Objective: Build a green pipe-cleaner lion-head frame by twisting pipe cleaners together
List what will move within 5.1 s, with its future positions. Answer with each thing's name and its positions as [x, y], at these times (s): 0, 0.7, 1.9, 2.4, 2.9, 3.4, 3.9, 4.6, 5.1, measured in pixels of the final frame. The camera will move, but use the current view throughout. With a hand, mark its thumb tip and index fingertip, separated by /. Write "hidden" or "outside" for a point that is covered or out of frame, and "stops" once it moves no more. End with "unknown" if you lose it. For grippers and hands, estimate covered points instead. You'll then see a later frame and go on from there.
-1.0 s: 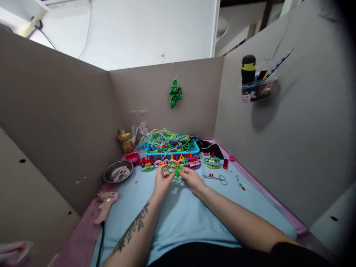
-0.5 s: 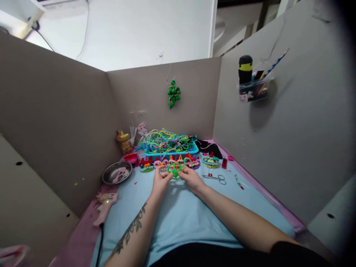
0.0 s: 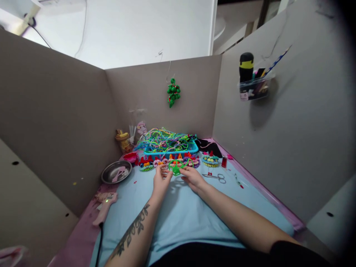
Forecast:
green pipe-cleaner frame: [176, 170] [175, 172] [168, 170] [175, 173] [177, 174] [178, 176] [179, 177] [178, 174] [177, 173]
left hand: [172, 172]/[166, 166] [174, 172]/[166, 166] [169, 170]/[161, 166] [176, 174]/[168, 168] [177, 176]/[170, 168] [179, 177]/[172, 169] [180, 179]/[173, 170] [178, 176]/[170, 169] [178, 176]/[170, 169]
right hand: [179, 170]/[179, 170] [179, 169]/[181, 171] [192, 158]/[191, 165] [187, 167]/[187, 166] [186, 169]/[188, 170] [186, 167]/[190, 168] [182, 174]/[184, 173] [180, 180]/[178, 169] [180, 178]/[178, 172]

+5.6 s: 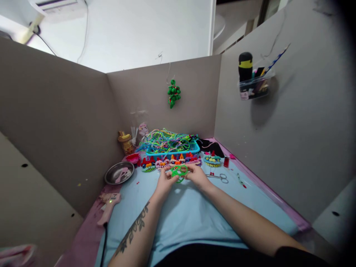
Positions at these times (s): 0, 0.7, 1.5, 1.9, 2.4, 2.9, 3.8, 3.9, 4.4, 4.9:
left hand: [180, 176]/[172, 169] [172, 171]/[165, 166] [182, 178]/[178, 172] [182, 178]/[177, 172] [181, 178]/[176, 172] [182, 178]/[177, 172] [178, 176]/[171, 170] [176, 173]/[169, 168] [175, 173]/[168, 168] [171, 171]/[163, 168]
right hand: [183, 176]/[181, 169] [184, 186]/[182, 179] [182, 173]/[183, 174] [182, 172]/[182, 170] [182, 172]/[181, 169] [182, 172]/[182, 172] [182, 170]/[180, 171] [183, 170]/[180, 167] [184, 171]/[182, 168] [184, 170]/[186, 169]

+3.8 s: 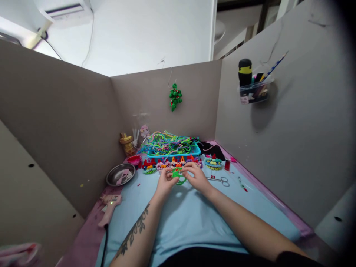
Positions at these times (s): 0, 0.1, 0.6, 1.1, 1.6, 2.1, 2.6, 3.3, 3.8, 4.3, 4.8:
left hand: [179, 178]/[172, 172] [177, 176]/[170, 170] [176, 175]/[169, 170] [172, 173]/[164, 170] [175, 174]/[168, 170] [176, 175]/[173, 170] [177, 176]/[173, 171] [178, 177]/[177, 172] [180, 178]/[176, 171] [182, 183]/[180, 173] [180, 177]/[173, 167]
right hand: [183, 173]/[181, 173] [184, 173]/[181, 169] [185, 173]/[182, 170] [185, 172]/[187, 171] [184, 172]/[183, 174] [181, 177]/[178, 175] [182, 179]/[175, 178] [184, 172]/[183, 168] [182, 174]/[182, 173] [182, 176]/[182, 179] [184, 169]/[182, 172]

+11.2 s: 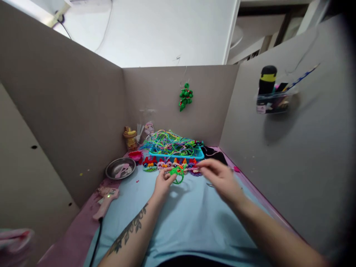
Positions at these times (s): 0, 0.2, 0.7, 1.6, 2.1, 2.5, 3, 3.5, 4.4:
green pipe-cleaner frame: [176, 174] [178, 174] [181, 178] [180, 176] [180, 176] [181, 177] [182, 176] [179, 174] [183, 178]
left hand: [177, 175]/[172, 170] [177, 175]/[172, 170] [181, 177]/[176, 173] [180, 177]/[176, 172] [182, 178]/[176, 172] [182, 178]/[177, 173] [181, 178]/[177, 172] [180, 176]/[175, 171] [184, 181]/[179, 175]
right hand: [199, 171]/[195, 168] [189, 172]/[186, 165] [195, 171]/[191, 171] [182, 185]/[182, 171] [184, 181]/[182, 173] [186, 181]/[184, 176] [181, 184]/[184, 172] [187, 181]/[183, 180] [188, 177]/[187, 177]

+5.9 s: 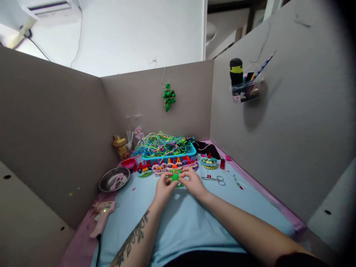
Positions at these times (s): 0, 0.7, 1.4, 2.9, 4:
left hand: [179, 181]/[173, 176] [172, 176]/[166, 173] [174, 177]/[169, 174] [175, 177]/[171, 176] [177, 178]/[167, 179]

